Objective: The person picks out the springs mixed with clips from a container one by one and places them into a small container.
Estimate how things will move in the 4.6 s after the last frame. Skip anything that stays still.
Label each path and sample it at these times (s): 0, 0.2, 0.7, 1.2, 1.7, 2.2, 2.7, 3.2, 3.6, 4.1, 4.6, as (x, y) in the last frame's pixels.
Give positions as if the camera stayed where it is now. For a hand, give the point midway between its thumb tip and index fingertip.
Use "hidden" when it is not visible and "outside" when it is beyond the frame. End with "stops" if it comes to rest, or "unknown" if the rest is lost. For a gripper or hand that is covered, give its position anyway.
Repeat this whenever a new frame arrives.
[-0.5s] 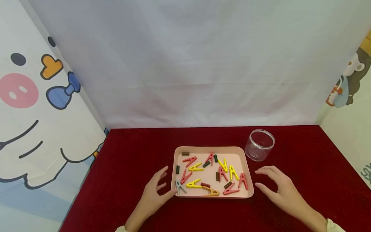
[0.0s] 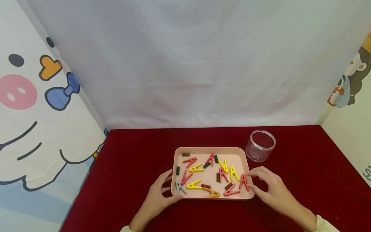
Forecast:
brown spring: (228, 186) (228, 186) (228, 186) (228, 186) (228, 186) (229, 185) (229, 185) (229, 184) (230, 183) (232, 180) (234, 178)
right hand: (241, 177) (237, 177) (232, 179) (226, 179) (224, 180) (222, 181) (222, 182) (223, 181) (225, 180) (226, 178) (228, 175)

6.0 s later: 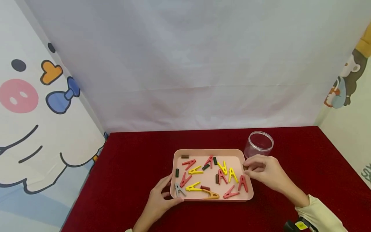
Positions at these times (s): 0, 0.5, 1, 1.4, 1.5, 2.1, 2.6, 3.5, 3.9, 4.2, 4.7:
brown spring: (246, 168) (251, 162) (252, 159) (253, 155) (253, 154) (255, 146) (258, 141) (260, 140) (260, 140) hidden hidden
right hand: (238, 166) (244, 160) (246, 156) (245, 154) (245, 152) (248, 146) (250, 141) (252, 140) (251, 139) (250, 138) (245, 139)

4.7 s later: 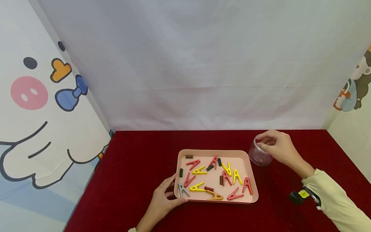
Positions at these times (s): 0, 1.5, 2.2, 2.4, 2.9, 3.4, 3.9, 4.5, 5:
right hand: (250, 140) (235, 154) (227, 160) (226, 162) (221, 166) (217, 169) (215, 174) (216, 178) (217, 177)

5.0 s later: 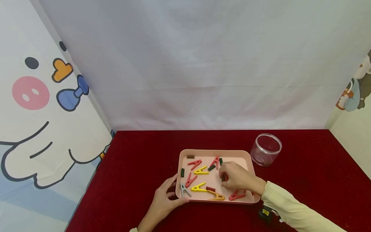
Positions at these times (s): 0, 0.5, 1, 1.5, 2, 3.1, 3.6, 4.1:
brown spring: (223, 179) (222, 177) (223, 177) (226, 176) (228, 175) (236, 169) (242, 166) (247, 161)
right hand: (218, 177) (217, 176) (217, 175) (220, 173) (221, 172) (230, 167) (236, 164) (241, 159)

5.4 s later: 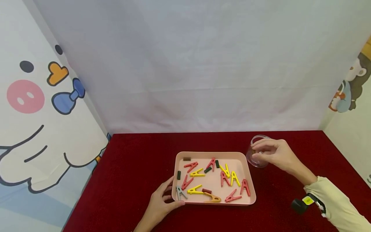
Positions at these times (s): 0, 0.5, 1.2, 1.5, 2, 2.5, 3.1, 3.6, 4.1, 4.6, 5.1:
brown spring: (253, 151) (257, 148) (263, 144) (265, 143) (267, 144) (267, 144) hidden hidden hidden hidden hidden
right hand: (247, 150) (250, 146) (255, 143) (256, 142) (258, 143) (258, 143) (260, 142) (255, 142) (249, 144) (242, 147) (237, 150)

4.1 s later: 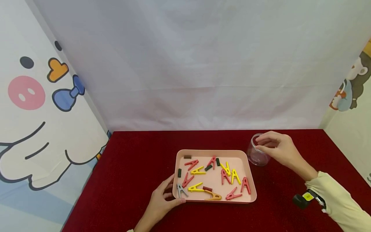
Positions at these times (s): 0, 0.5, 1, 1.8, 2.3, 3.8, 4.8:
right hand: (250, 142) (243, 146) (238, 148) (229, 151) (224, 153) (212, 160) (214, 159)

